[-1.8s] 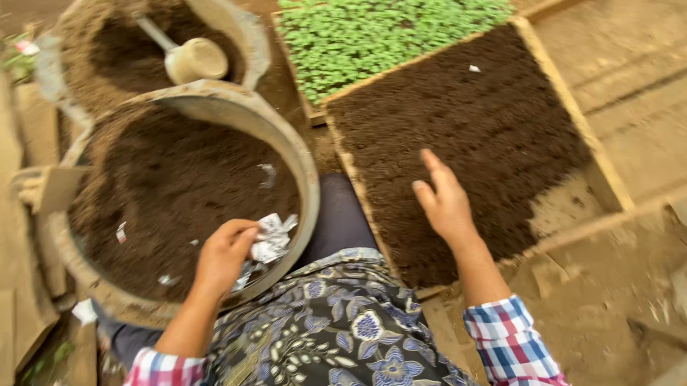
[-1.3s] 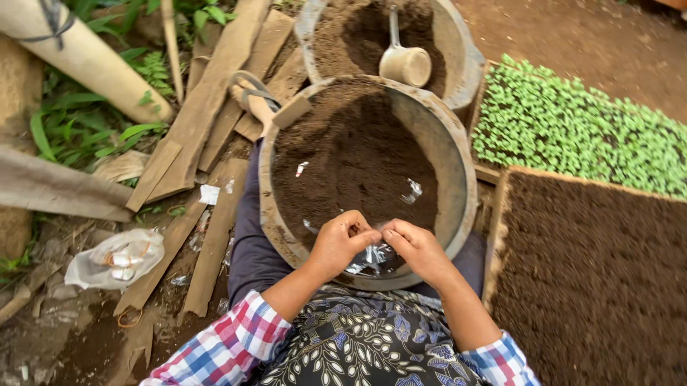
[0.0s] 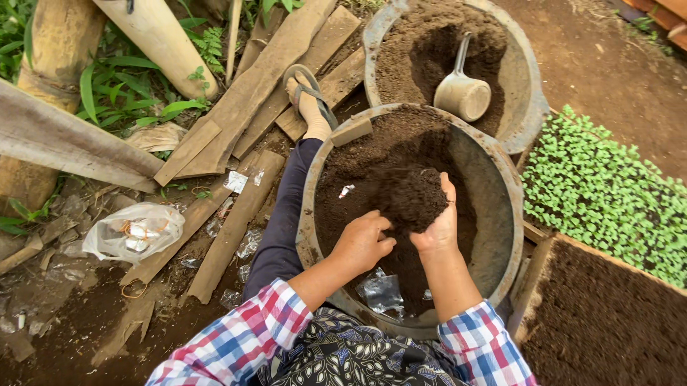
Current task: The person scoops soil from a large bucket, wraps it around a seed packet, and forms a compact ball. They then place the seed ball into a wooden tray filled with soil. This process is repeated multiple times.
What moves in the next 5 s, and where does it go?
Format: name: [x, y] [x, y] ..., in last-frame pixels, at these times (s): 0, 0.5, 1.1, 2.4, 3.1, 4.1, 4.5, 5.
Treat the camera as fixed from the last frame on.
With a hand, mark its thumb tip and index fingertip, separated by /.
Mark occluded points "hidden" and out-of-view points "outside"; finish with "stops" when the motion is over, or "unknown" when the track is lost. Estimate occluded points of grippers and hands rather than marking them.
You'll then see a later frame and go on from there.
small clear plastic seedling bag: [386, 226] [405, 235] [396, 232] [380, 222] [368, 225] outside outside hidden
left hand: [392, 241]/[394, 230] [418, 241]/[408, 245] [386, 224]/[390, 208] [359, 203]/[382, 204] [336, 206]/[370, 207] [418, 298]/[426, 275] [384, 294]/[381, 278] [374, 283]/[372, 274]
right hand: [444, 176]/[419, 174] [415, 267]/[418, 244] [407, 238]/[412, 238] [395, 216]/[394, 208] [388, 230]/[387, 209] outside outside outside

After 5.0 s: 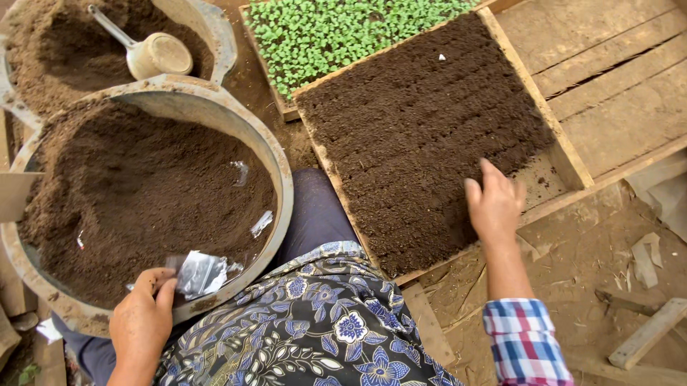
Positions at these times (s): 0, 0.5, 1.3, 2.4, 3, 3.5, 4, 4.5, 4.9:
small clear plastic seedling bag: [182, 273] [166, 272] [132, 258] [68, 259] [125, 243] [120, 237] [107, 265] [102, 253] [109, 249]
left hand: [173, 284]/[170, 279] [153, 277]/[152, 270] [123, 265]/[118, 259] [56, 271]/[56, 267] [137, 246]/[139, 250] [120, 234]/[117, 241] [61, 270]/[86, 250] [52, 266]/[88, 238] [60, 265]/[106, 225]
right hand: [468, 180]/[481, 161] [197, 236]/[177, 218] [139, 253]/[142, 261] [159, 189]/[161, 179] [96, 162]/[85, 182] [158, 245]/[142, 231] [166, 241]/[154, 205] [84, 253]/[67, 239] [105, 236]/[88, 220]

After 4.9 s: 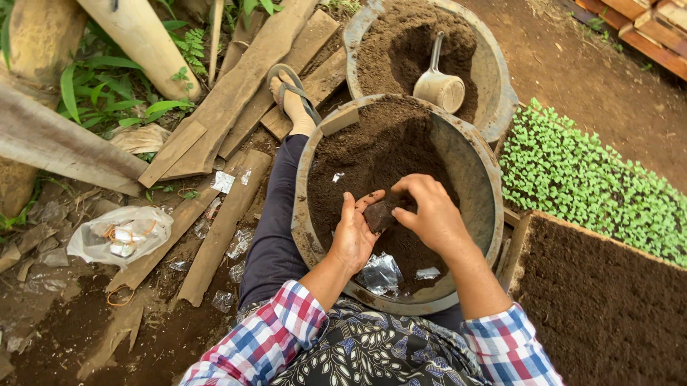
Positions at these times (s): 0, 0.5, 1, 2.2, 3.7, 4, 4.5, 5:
small clear plastic seedling bag: [379, 214] [505, 255] outside hidden hidden hidden hidden hidden
small clear plastic seedling bag: hidden hidden [394, 278] [404, 262] [364, 203] [374, 208] [393, 214] [359, 209]
left hand: [345, 194]/[380, 193] [446, 250]/[454, 235] [396, 276]/[396, 264] [394, 261]/[398, 250] [349, 196]/[356, 191] [378, 219]/[379, 209] [402, 222]/[394, 210] [341, 193]/[357, 189]
right hand: [395, 211]/[396, 192] [497, 264]/[506, 244] outside [556, 324]/[578, 302] [394, 173]/[382, 176] [428, 156]/[407, 156] [404, 243]/[404, 218] [389, 212]/[396, 187]

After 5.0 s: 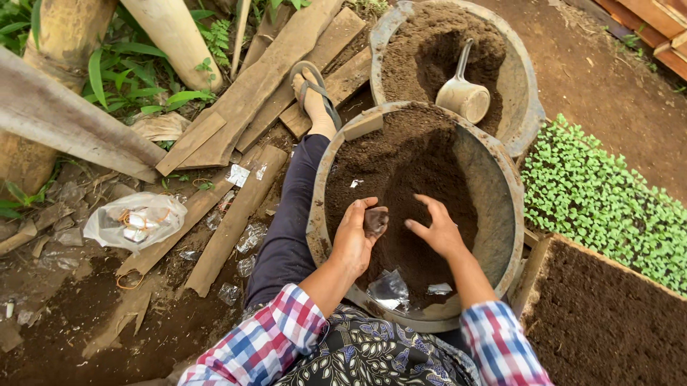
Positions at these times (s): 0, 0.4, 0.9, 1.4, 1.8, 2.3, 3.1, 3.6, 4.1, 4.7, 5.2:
small clear plastic seedling bag: [375, 221] [367, 210] [378, 218] [359, 213] [376, 215] [403, 228] outside outside hidden hidden hidden
small clear plastic seedling bag: hidden hidden hidden hidden hidden hidden [399, 292] [397, 282] [379, 280] [380, 254] [388, 236]
left hand: [358, 204]/[374, 200] [340, 193]/[370, 195] [356, 194]/[384, 201] [338, 194]/[363, 195] [341, 193]/[377, 199] [363, 204]/[403, 204] [400, 291]/[402, 267] [383, 276]/[381, 268] [371, 271]/[376, 261] [381, 248]/[380, 241] [403, 252]/[385, 235]
right hand: [403, 225]/[412, 200] [394, 213]/[395, 194] [384, 238]/[388, 220] [382, 205]/[392, 187] [397, 218]/[391, 200] [420, 221]/[419, 209] outside outside outside [384, 252]/[383, 243] [397, 235]/[400, 236]

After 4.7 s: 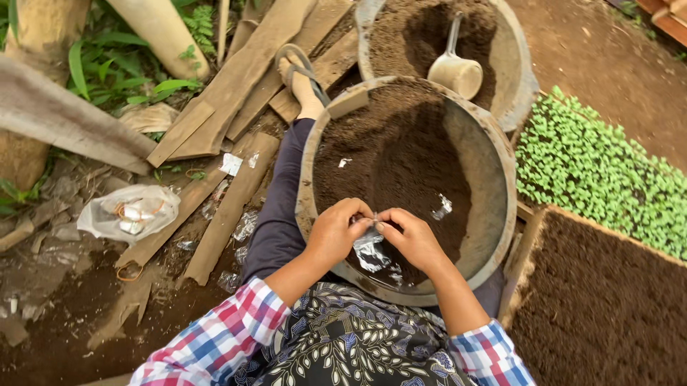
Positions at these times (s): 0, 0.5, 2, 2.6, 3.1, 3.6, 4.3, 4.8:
small clear plastic seedling bag: [371, 229] [378, 211] [375, 202] [395, 212] [398, 204] [404, 215] [389, 200] [375, 198]
left hand: [373, 223]/[371, 217] [392, 224]/[374, 208] [369, 201]/[379, 197] [387, 220]/[395, 202] [393, 214]/[394, 205] [414, 221]/[403, 196] [386, 190]/[384, 195] [362, 190]/[372, 188]
right hand: [376, 227]/[375, 219] [388, 211]/[392, 212] [408, 181]/[399, 173] [400, 226]/[399, 215] [406, 211]/[401, 208] [408, 213]/[406, 214] [399, 208]/[399, 206] [409, 181]/[392, 186]

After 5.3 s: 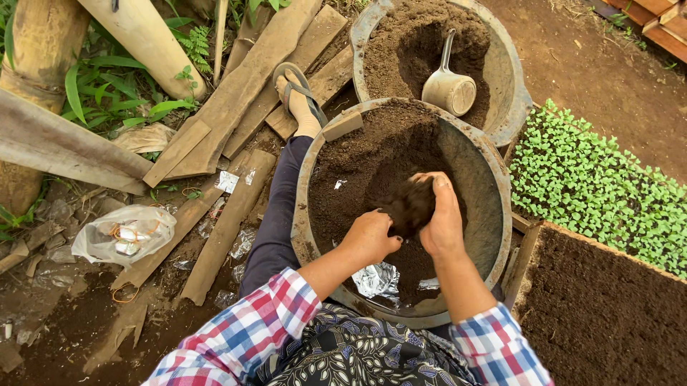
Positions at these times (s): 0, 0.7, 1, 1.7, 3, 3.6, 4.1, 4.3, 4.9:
small clear plastic seedling bag: [392, 225] [381, 212] [364, 203] [373, 207] [382, 215] [541, 287] outside outside hidden
left hand: [398, 238]/[392, 232] [362, 202]/[375, 195] [344, 187]/[360, 183] [348, 188]/[375, 191] [348, 188]/[386, 187] [458, 259]/[467, 247] [352, 268]/[349, 264] [361, 270]/[354, 257] [354, 263]/[351, 258]
right hand: [439, 178]/[419, 183] [393, 224]/[401, 216] [377, 206]/[389, 186] [398, 205]/[391, 197] [395, 205]/[395, 199] [534, 299]/[550, 280] outside outside outside

